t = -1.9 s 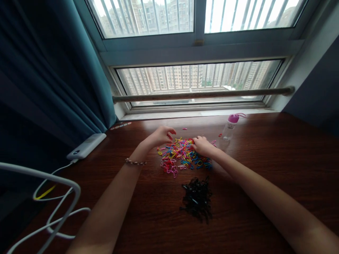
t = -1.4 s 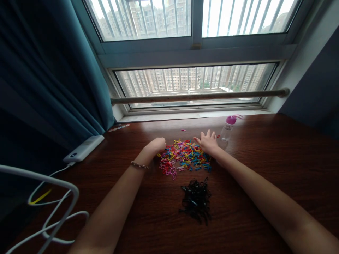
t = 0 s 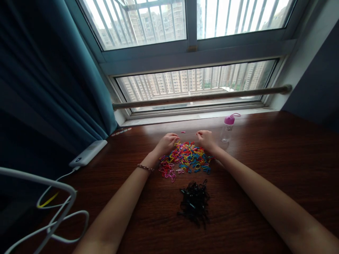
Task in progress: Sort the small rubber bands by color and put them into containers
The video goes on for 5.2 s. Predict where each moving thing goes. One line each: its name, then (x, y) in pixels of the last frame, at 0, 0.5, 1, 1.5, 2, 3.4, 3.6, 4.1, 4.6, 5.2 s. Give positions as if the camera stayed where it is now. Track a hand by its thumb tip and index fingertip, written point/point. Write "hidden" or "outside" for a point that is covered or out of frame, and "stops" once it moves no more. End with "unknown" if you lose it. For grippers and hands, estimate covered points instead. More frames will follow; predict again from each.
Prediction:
pile of colorful rubber bands: (184, 159) (178, 163) (184, 160) (183, 159) (186, 157) (184, 157) (183, 158) (184, 159) (185, 157) (182, 155)
left hand: (178, 138)/(180, 139) (185, 137)/(188, 136) (168, 146)/(167, 143) (185, 148)/(185, 143) (169, 144)/(171, 140) (170, 146)/(170, 139) (170, 147)/(171, 144) (169, 157)/(171, 151) (177, 165)/(183, 160) (179, 189)/(177, 185)
right hand: (196, 134)/(195, 136) (182, 147)/(181, 150) (200, 147)/(201, 143) (188, 153)/(186, 147) (198, 139)/(195, 136) (194, 142)/(190, 142) (192, 144)/(189, 142) (198, 163)/(202, 168) (188, 151)/(187, 155) (195, 148)/(193, 152)

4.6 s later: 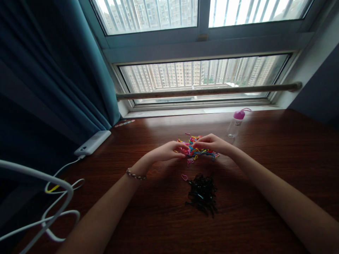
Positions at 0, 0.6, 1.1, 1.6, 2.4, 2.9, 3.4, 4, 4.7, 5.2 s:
left hand: (186, 157)/(191, 152) (188, 179)/(185, 176) (187, 148)/(186, 151) (189, 151)/(181, 141) (177, 135)/(180, 135) (173, 134)/(178, 135) (175, 137)/(176, 133) (177, 136)/(179, 134) (181, 139)/(188, 152) (188, 156)/(186, 162)
right hand: (198, 144)/(195, 148) (204, 141)/(201, 145) (205, 137)/(205, 141) (194, 148)/(194, 138) (203, 135)/(201, 132) (204, 136)/(200, 133) (209, 136)/(204, 132) (206, 132)/(201, 135) (203, 138)/(200, 149) (201, 161)/(200, 166)

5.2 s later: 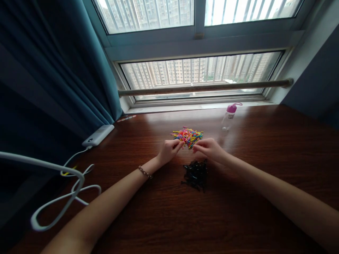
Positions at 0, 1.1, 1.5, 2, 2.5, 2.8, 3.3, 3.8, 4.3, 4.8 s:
clear plastic bottle: (228, 121) (228, 121) (228, 128) (214, 155) (203, 149) (200, 145) (201, 151) (201, 150) (195, 146) (189, 137)
pink bottle cap with loop: (231, 109) (233, 108) (239, 115) (238, 145) (225, 151) (223, 145) (222, 157) (224, 150) (238, 146) (229, 144)
left hand: (183, 144)/(181, 150) (194, 155)/(200, 151) (183, 140)/(190, 140) (206, 166)/(203, 147) (194, 155)/(196, 144) (191, 151)/(191, 140) (194, 156)/(196, 144) (191, 144)/(192, 152) (185, 140)/(188, 153) (186, 150)/(190, 140)
right hand: (194, 147)/(193, 152) (224, 114)/(236, 104) (230, 119)/(239, 111) (227, 150)/(231, 141) (224, 146)/(222, 151) (223, 152)/(220, 142) (217, 151)/(215, 154) (222, 153)/(216, 147) (232, 145)/(233, 137) (227, 141)/(225, 137)

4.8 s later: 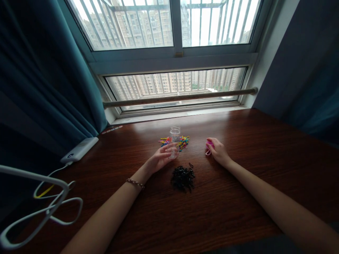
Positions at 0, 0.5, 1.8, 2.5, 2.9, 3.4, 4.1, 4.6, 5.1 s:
clear plastic bottle: (174, 143) (170, 151) (159, 156) (160, 156) (160, 156) (160, 156) (161, 157) (159, 158) (158, 159)
left hand: (171, 154)/(176, 145) (166, 163)/(165, 151) (156, 165)/(153, 154) (157, 165)/(155, 154) (158, 165)/(155, 154) (158, 164)/(155, 154) (157, 166)/(155, 155) (155, 166)/(154, 155) (153, 165)/(151, 155)
right hand: (208, 143)/(207, 140) (204, 150)/(208, 141) (186, 173)/(183, 175) (185, 174)/(179, 174) (186, 170)/(184, 173) (185, 175)/(182, 177) (185, 168)/(185, 170) (183, 168)/(186, 171) (175, 162)/(172, 157)

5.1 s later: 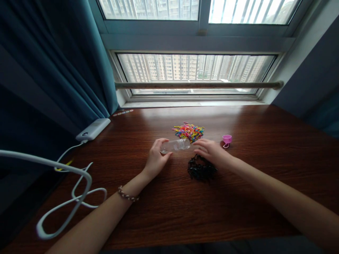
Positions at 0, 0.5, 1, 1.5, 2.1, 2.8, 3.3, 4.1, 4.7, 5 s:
clear plastic bottle: (176, 146) (171, 140) (185, 154) (186, 155) (188, 157) (177, 150) (186, 154) (187, 155) stops
left hand: (171, 152)/(169, 141) (169, 148)/(165, 137) (178, 159)/(181, 147) (181, 161)/(182, 149) (183, 164)/(184, 151) (179, 157)/(176, 145) (179, 159)/(182, 147) (181, 162)/(183, 149) (184, 165)/(185, 151) (184, 165)/(184, 151)
right hand: (196, 151)/(192, 145) (201, 170)/(196, 172) (207, 156)/(208, 154) (208, 155)/(205, 154) (208, 158)/(206, 156) (206, 170)/(202, 167) (208, 158)/(208, 155) (209, 157)/(205, 153) (210, 156)/(210, 155) (213, 154)/(210, 151)

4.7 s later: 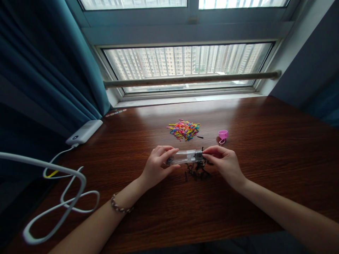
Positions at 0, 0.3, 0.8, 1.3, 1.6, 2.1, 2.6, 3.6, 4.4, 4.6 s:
pile of black rubber bands: (198, 165) (198, 166) (199, 167) (199, 167) (199, 167) (199, 167) (197, 171) (202, 171) (206, 164) (207, 167)
clear plastic bottle: (184, 157) (182, 156) (171, 148) (172, 149) (173, 148) (174, 148) (174, 147) (226, 152) (221, 157) (221, 157)
left hand: (177, 165)/(178, 150) (177, 164)/(177, 150) (174, 159)/(171, 148) (174, 161)/(171, 149) (174, 161)/(170, 149) (174, 161)/(170, 149) (175, 160)/(171, 148) (204, 185)/(200, 167) (201, 158)/(202, 156) (205, 157)/(205, 155)
right hand: (203, 155)/(203, 153) (206, 152)/(204, 149) (208, 143)/(203, 137) (205, 142)/(200, 142) (205, 144)/(200, 144) (205, 148)/(204, 155) (199, 161)/(196, 160) (224, 159)/(221, 147) (228, 164)/(218, 152) (225, 166)/(216, 153)

